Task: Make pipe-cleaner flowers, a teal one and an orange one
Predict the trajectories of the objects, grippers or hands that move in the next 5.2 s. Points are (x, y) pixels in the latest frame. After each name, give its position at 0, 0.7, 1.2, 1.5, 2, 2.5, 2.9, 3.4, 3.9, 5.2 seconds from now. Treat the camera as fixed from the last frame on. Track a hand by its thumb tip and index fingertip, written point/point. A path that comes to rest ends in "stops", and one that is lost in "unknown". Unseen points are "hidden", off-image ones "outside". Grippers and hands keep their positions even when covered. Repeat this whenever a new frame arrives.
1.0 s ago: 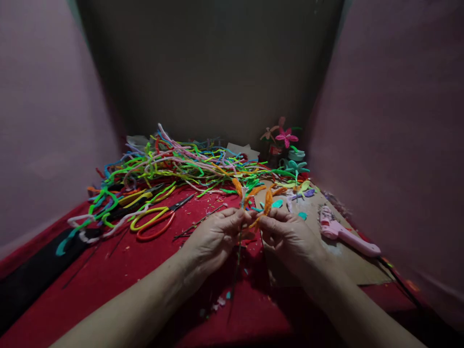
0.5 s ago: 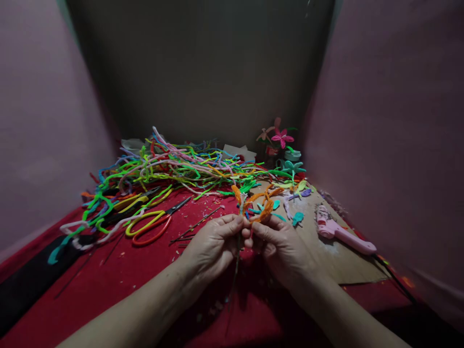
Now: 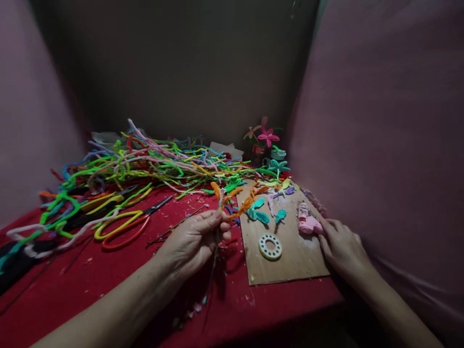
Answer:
orange pipe-cleaner flower on stem: (221, 198) (217, 196) (214, 195) (214, 195) (214, 196) (214, 196) (214, 195) (215, 195) (220, 199) (240, 210)
pink hot glue gun: (310, 223) (323, 208) (293, 262) (280, 263) (278, 261) (278, 262) (280, 263) (308, 222) (308, 229) (308, 229)
left hand: (221, 218)/(225, 220) (219, 218)/(222, 218) (217, 214)/(219, 217) (218, 215)/(219, 217) (218, 216)/(219, 217) (218, 215)/(219, 217) (218, 214)/(220, 216) (217, 215)/(221, 217) (221, 221)/(224, 222) (239, 235)/(233, 247)
right hand: (321, 233)/(317, 222) (330, 220)/(326, 214) (305, 282)/(285, 253) (296, 283)/(279, 250) (292, 280)/(281, 253) (294, 282)/(282, 255) (296, 281)/(283, 256) (317, 231)/(311, 220) (244, 231)/(238, 222) (236, 229)/(234, 233)

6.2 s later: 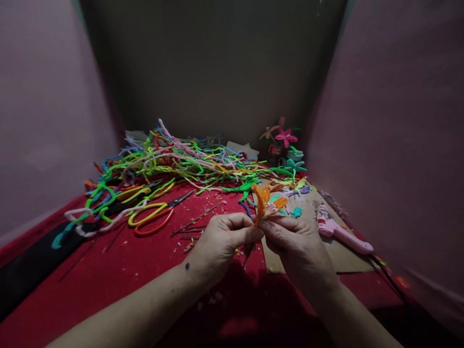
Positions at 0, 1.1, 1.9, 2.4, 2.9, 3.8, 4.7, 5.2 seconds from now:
orange pipe-cleaner flower on stem: (262, 202) (241, 184) (240, 187) (241, 188) (242, 189) (246, 192) stops
pink hot glue gun: (335, 229) (335, 229) (335, 229) (335, 229) (335, 229) (328, 224) (329, 228) (326, 222)
orange pipe-cleaner petal: hidden (273, 187) (273, 187) (292, 177) (261, 199) (261, 200) stops
teal pipe-cleaner petal: (297, 213) (297, 213) (297, 213) (297, 213) (297, 213) (297, 213) (300, 210) (283, 210)
left hand: (265, 230)/(257, 241) (247, 207)/(247, 214) (243, 206)/(244, 213) (243, 205)/(243, 213) (248, 210)/(248, 212) (247, 210)/(247, 217) stops
right hand: (262, 224)/(262, 234) (274, 197)/(269, 201) (280, 187)/(277, 183) (299, 169)/(293, 167) (263, 194)/(262, 186) (339, 233)/(334, 215) (299, 204)/(300, 208) (336, 224)/(331, 210)

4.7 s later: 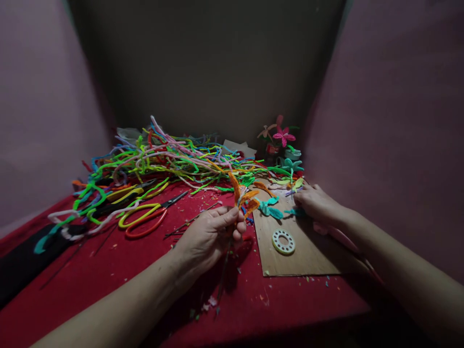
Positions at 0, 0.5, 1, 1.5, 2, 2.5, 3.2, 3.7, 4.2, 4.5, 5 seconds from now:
pink hot glue gun: (326, 229) (323, 223) (323, 229) (323, 241) (307, 246) (303, 245) (301, 245) (302, 245) (300, 248) stops
orange pipe-cleaner petal: (252, 205) (250, 205) (252, 206) (246, 199) (240, 199) stops
teal pipe-cleaner petal: (297, 212) (280, 212) stops
right hand: (296, 204)/(297, 208) (333, 225)/(328, 211) unknown

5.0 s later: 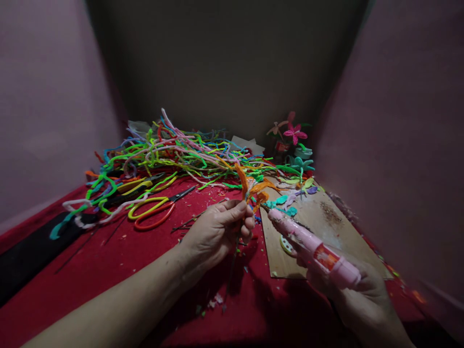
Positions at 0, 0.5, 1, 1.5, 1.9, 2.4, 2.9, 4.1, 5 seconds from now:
orange pipe-cleaner flower on stem: (249, 186) (249, 185) (250, 187) (250, 187) (251, 190) (256, 193) (266, 198) (266, 200) (272, 202)
pink hot glue gun: (317, 252) (315, 253) (335, 235) (339, 229) (349, 237) stops
orange pipe-cleaner petal: (260, 197) (260, 197) (262, 199) (262, 198) (265, 201) (271, 198) (282, 200) hidden hidden
left hand: (249, 205)/(249, 214) (248, 205)/(249, 214) (249, 206)/(249, 213) (250, 207)/(249, 213) (253, 209)/(252, 216) (257, 215)/(260, 225) (262, 217)/(261, 235) (264, 226)/(261, 238) (268, 232)/(264, 244)
right hand: (309, 273)/(293, 240) (308, 273)/(295, 241) (346, 252)/(337, 234) (349, 240)/(347, 224) (302, 241)/(292, 236) (263, 217)/(262, 221) (267, 218)/(273, 227) (266, 223)/(269, 220) (284, 218)/(281, 216)

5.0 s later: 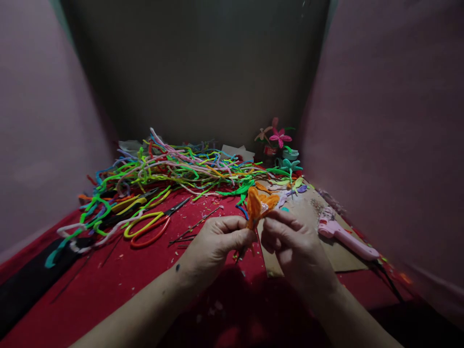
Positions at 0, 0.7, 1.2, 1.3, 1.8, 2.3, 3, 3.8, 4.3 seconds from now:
orange pipe-cleaner flower on stem: (257, 206) (255, 205) (236, 190) (238, 191) (232, 190) (242, 197) (242, 195) (228, 186) (209, 177)
pink hot glue gun: (337, 230) (337, 230) (337, 230) (337, 230) (337, 230) (337, 230) (334, 228) (345, 201) hidden
orange pipe-cleaner petal: (261, 187) (261, 187) (261, 187) (261, 187) (262, 179) (267, 203) (270, 211) (254, 198) (231, 184)
left hand: (257, 235)/(255, 246) (254, 231)/(253, 239) (240, 212)/(239, 222) (240, 212)/(239, 218) (239, 211)/(238, 217) (250, 219)/(253, 220) (248, 219)/(247, 224) (236, 207)/(233, 208) (218, 193)/(215, 196)
right hand: (268, 219)/(267, 218) (280, 208)/(280, 215) (283, 177)/(281, 177) (277, 184)/(273, 185) (264, 188)/(268, 190) (258, 219)/(257, 214) (348, 243)/(346, 232) (351, 222)/(346, 218) unknown

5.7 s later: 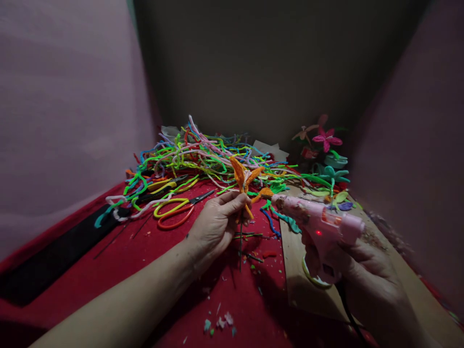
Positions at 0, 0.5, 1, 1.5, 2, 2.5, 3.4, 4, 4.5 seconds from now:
orange pipe-cleaner flower on stem: (244, 178) (244, 178) (243, 178) (246, 176) (250, 181) (267, 193) (279, 199) (279, 201) (278, 204)
pink hot glue gun: (323, 224) (323, 223) (317, 234) (388, 272) (388, 267) (419, 293) stops
orange pipe-cleaner petal: (265, 193) (266, 193) (267, 194) (270, 191) (275, 195) (296, 214) (308, 211) (306, 205) (303, 204)
left hand: (252, 197)/(247, 200) (251, 197)/(248, 201) (250, 196)/(247, 198) (249, 196)/(247, 195) (252, 201)/(251, 199) (275, 220)/(272, 220) (277, 226)/(277, 233) (276, 230)/(276, 241) (279, 240)/(279, 246)
right hand: (327, 249)/(315, 245) (327, 246)/(313, 244) (320, 262)/(308, 246) (394, 293)/(386, 265) (392, 281)/(388, 262) (284, 228)/(279, 227) (282, 222)/(280, 238) (276, 225)/(277, 217) (279, 232)/(272, 221)

